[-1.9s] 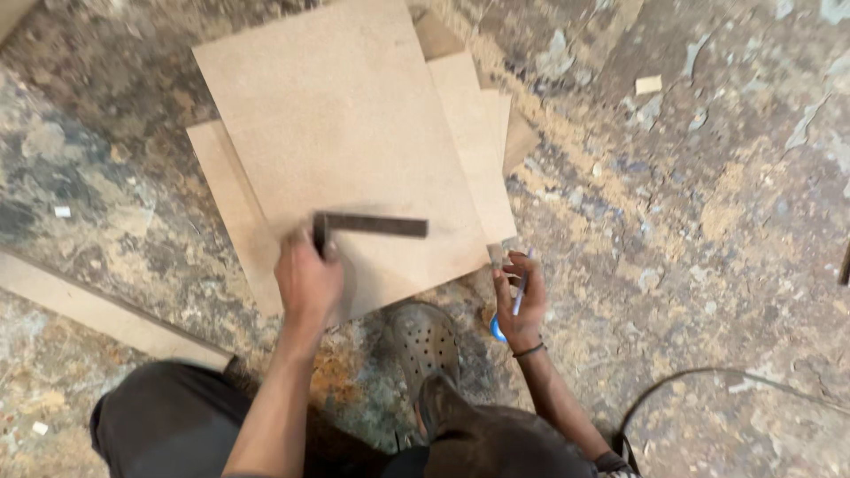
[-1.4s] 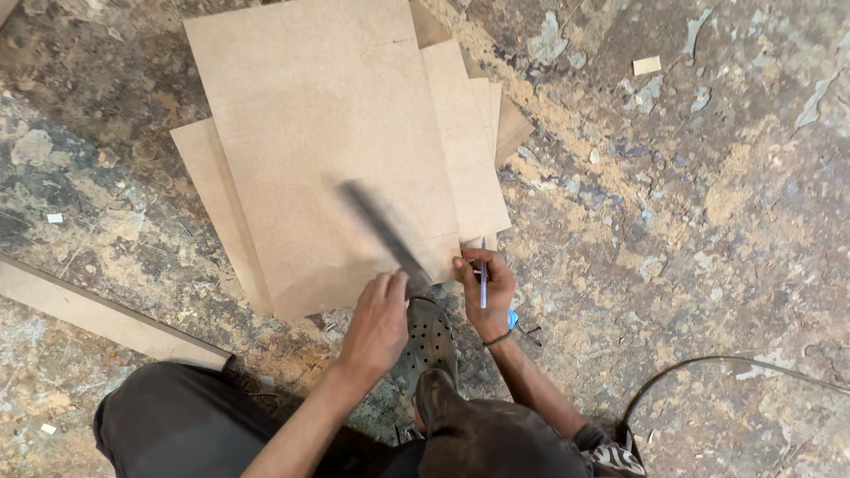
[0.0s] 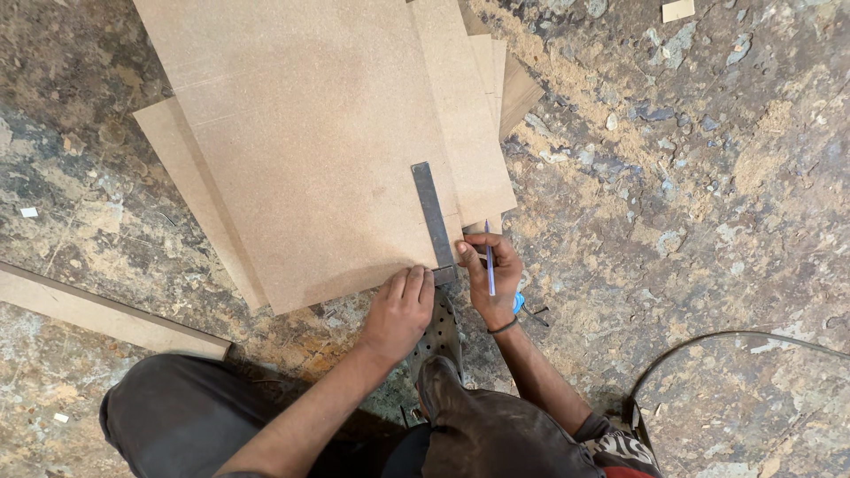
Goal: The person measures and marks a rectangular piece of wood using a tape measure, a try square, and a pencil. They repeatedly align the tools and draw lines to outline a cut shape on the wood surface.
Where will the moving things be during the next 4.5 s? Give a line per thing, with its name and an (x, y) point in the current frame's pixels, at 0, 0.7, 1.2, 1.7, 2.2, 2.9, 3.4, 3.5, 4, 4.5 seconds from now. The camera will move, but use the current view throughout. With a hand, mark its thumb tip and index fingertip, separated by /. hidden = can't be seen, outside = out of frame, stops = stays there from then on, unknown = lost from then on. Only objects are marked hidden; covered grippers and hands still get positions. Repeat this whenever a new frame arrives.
metal try square: (436, 228) (434, 226) (434, 225) (433, 224) (434, 225) (434, 223) (433, 224) (434, 224) (277, 124) outside
purple pencil: (489, 260) (484, 241) (485, 244) (482, 241) (478, 237) (477, 233) (469, 197) (496, 187) (468, 175) (440, 203)
rectangular MDF board: (305, 133) (303, 136) (303, 136) (303, 136) (303, 136) (303, 136) (303, 136) (303, 136) (307, 106) (311, 100)
left hand: (418, 298)/(423, 269) (415, 293)/(424, 271) (416, 291)/(424, 267) (415, 288)/(423, 265) (416, 287)/(423, 272) (418, 285)/(425, 272) (416, 281)/(424, 271) (412, 285)/(424, 273) (221, 101)/(246, 115) outside
right hand: (458, 238)/(466, 232) (459, 229)/(459, 218) (457, 231)/(457, 218) (454, 230)/(453, 218) (456, 221)/(453, 217) (456, 221)/(453, 220) (451, 189)/(450, 181) (471, 172)/(467, 163) (452, 162)/(454, 140) (418, 192)/(430, 168)

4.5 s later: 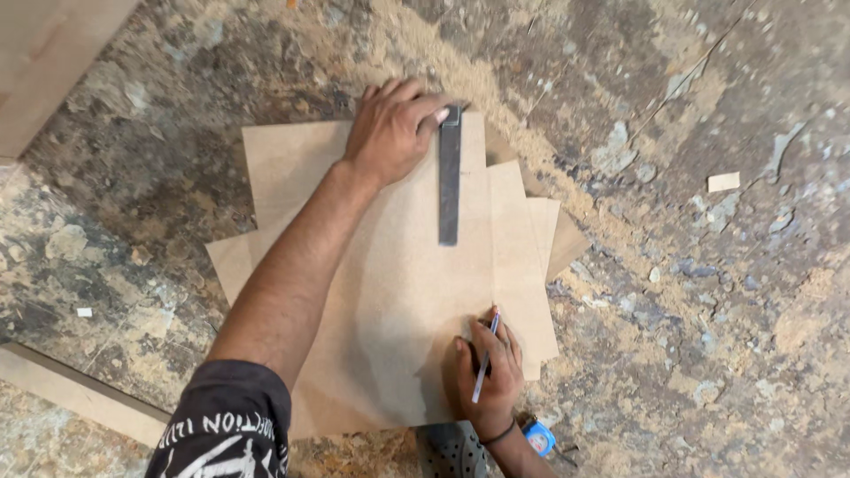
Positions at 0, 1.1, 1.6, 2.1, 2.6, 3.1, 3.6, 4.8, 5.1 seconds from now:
purple pencil: (485, 358) (492, 363) (493, 362) (493, 364) (493, 365) (494, 365) (516, 208) (504, 212) (502, 174)
rectangular MDF board: (379, 276) (374, 267) (374, 266) (374, 268) (374, 269) (372, 271) (363, 270) stops
left hand: (460, 104)/(472, 82) (457, 101)/(444, 77) (455, 103)/(439, 82) (460, 101)/(440, 77) (460, 98)/(440, 76) (460, 99)/(438, 80) (467, 114)/(454, 82) (472, 115)/(454, 80) (473, 106)/(457, 73)
right hand: (463, 341)/(477, 321) (465, 348)/(481, 331) (464, 349)/(481, 330) (464, 349)/(481, 331) (463, 350)/(482, 331) (463, 351)/(480, 334) (495, 196)/(485, 190) (475, 190)/(465, 195) (464, 155)/(461, 154)

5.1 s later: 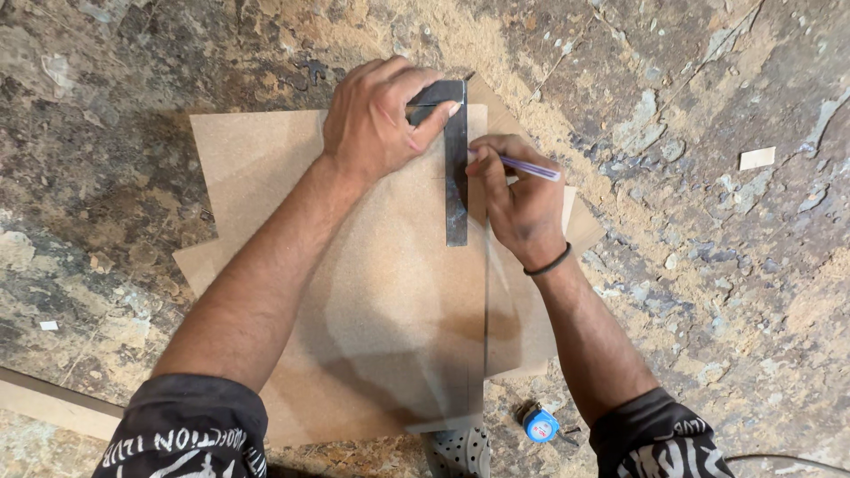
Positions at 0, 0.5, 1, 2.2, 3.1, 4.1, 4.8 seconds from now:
metal try square: (457, 153) (458, 156) (456, 153) (286, 426) (237, 443) (324, 466) (336, 423)
purple pencil: (518, 165) (513, 151) (516, 256) hidden hidden hidden hidden
rectangular MDF board: (359, 272) (359, 272) (358, 276) (255, 194) stops
rectangular MDF board: (514, 319) (514, 319) (514, 319) (514, 319) (550, 322) outside (398, 279)
left hand: (486, 84)/(467, 41) (490, 87)/(467, 45) (486, 90)/(466, 46) (286, 410)/(265, 415) (275, 418)/(268, 409) (319, 431)/(313, 405) (306, 380)/(266, 350)
right hand: (473, 143)/(469, 139) (474, 128)/(469, 128) (491, 236)/(479, 231) unknown

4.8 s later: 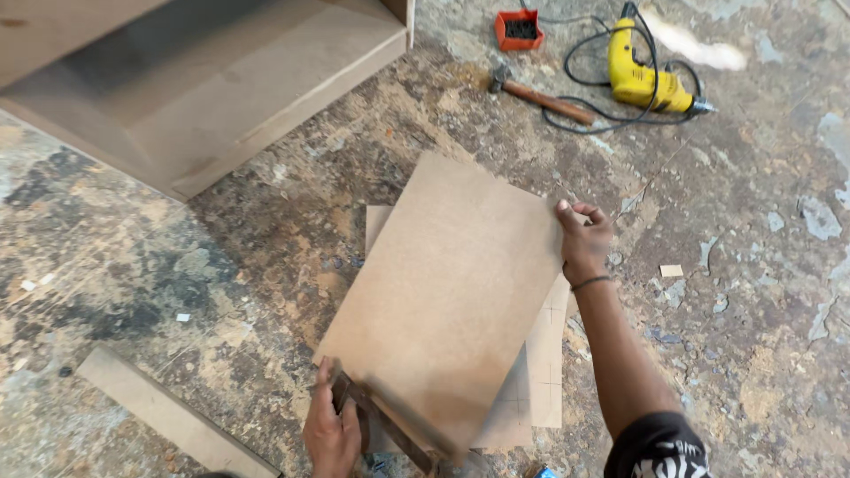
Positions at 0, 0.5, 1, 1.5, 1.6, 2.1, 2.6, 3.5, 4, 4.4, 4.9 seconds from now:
metal try square: (379, 418) (404, 358) (208, 372) (283, 422) (295, 430) outside (624, 451) (620, 443) stops
blue tape measure: (546, 473) (546, 473) (546, 473) (546, 473) (546, 473) (546, 473) (546, 473) outside outside (465, 465) (385, 410)
rectangular MDF board: (445, 299) (526, 291) (448, 333) (448, 336) (447, 333) (452, 327) (450, 319) (447, 322) (447, 322) (450, 309) (431, 288)
left hand: (352, 396)/(330, 360) (381, 347)/(364, 310) (295, 344)/(318, 352) (341, 403)/(328, 409) (317, 398)/(313, 408) outside/(498, 475) outside/(501, 405) outside/(484, 463) outside (459, 441)/(460, 458) (399, 389)/(362, 386)
right hand: (559, 184)/(570, 191) (742, 279)/(743, 285) outside (498, 473)/(488, 459) (488, 462)/(482, 443) (530, 450)/(519, 434) (588, 465)/(624, 454) outside/(476, 464) (533, 398)/(535, 392) (494, 257)/(506, 255) (521, 243)/(532, 243)

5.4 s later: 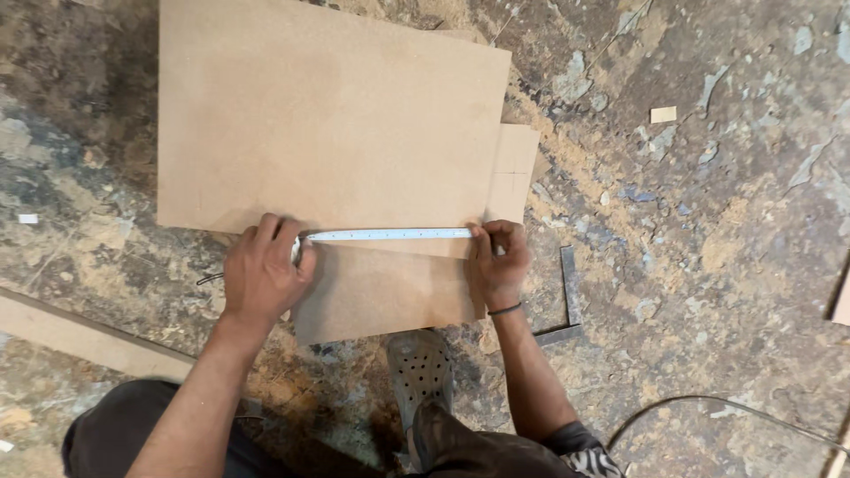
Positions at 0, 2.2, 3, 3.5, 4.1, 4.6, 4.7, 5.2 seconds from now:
purple pencil: hidden hidden (467, 272) (467, 273) (466, 273) (503, 272) (486, 260) (538, 276)
blue tape measure: (297, 250) (320, 217) (325, 218) (325, 218) (325, 221) (198, 212) (177, 227) (249, 275)
rectangular MDF board: (329, 126) (329, 167) (329, 167) (329, 167) (329, 167) (349, 131) (354, 136) (399, 143)
left hand: (309, 242)/(297, 232) (332, 230)/(325, 229) (332, 228)/(323, 227) (331, 227)/(323, 228) (331, 228)/(325, 226) (197, 199)/(184, 180) (172, 203)/(125, 173) (253, 258)/(229, 236)
right hand: (470, 206)/(487, 207) (566, 282)/(571, 275) (437, 257)/(435, 251) (436, 256)/(435, 252) (437, 260)/(434, 254) (476, 251)/(493, 236) (453, 251)/(481, 229) (501, 253)/(528, 233)

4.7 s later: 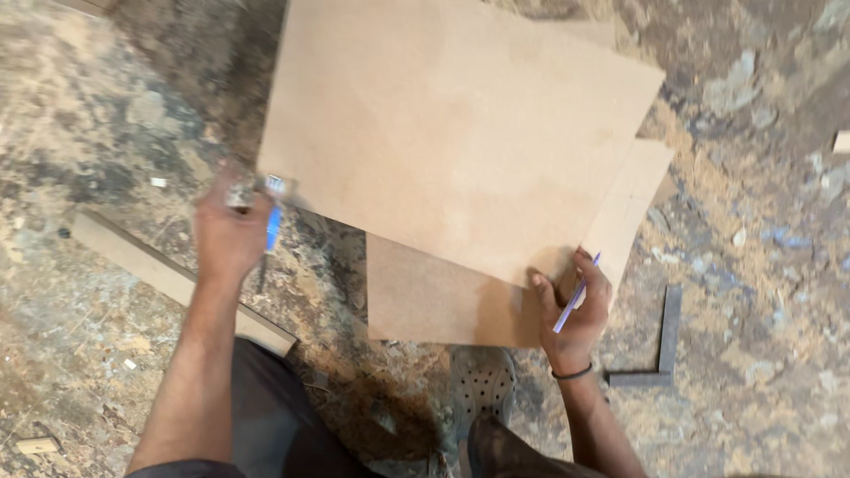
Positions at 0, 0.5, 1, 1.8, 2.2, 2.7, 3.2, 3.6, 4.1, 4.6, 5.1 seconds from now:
purple pencil: (576, 295) (638, 326) (455, 303) (477, 271) (475, 265) (426, 198) (424, 201) (423, 203) (426, 203) (471, 278) (619, 422)
blue tape measure: (271, 223) (344, 279) (439, 291) (453, 260) (457, 258) (471, 253) (473, 257) (471, 258) (478, 261) (454, 266) hidden
rectangular MDF board: (452, 139) (493, 152) (474, 142) stops
left hand: (268, 193)/(230, 159) (334, 257)/(315, 231) (421, 279)/(425, 278) (329, 200)/(327, 215) (433, 255)/(437, 229) (448, 266)/(441, 242) (446, 264)/(438, 242) (445, 257)/(437, 238) (450, 259)/(445, 242) (438, 273)/(439, 246) (473, 375)/(470, 351)
right hand: (539, 277)/(576, 259) (596, 289)/(634, 274) (418, 300)/(423, 274) (438, 257)/(449, 248) (435, 265)/(447, 245) (400, 198)/(390, 199) (401, 206)/(393, 207) (399, 207)/(392, 206) (401, 208)/(395, 207) (439, 276)/(439, 252) (595, 372)/(603, 366)

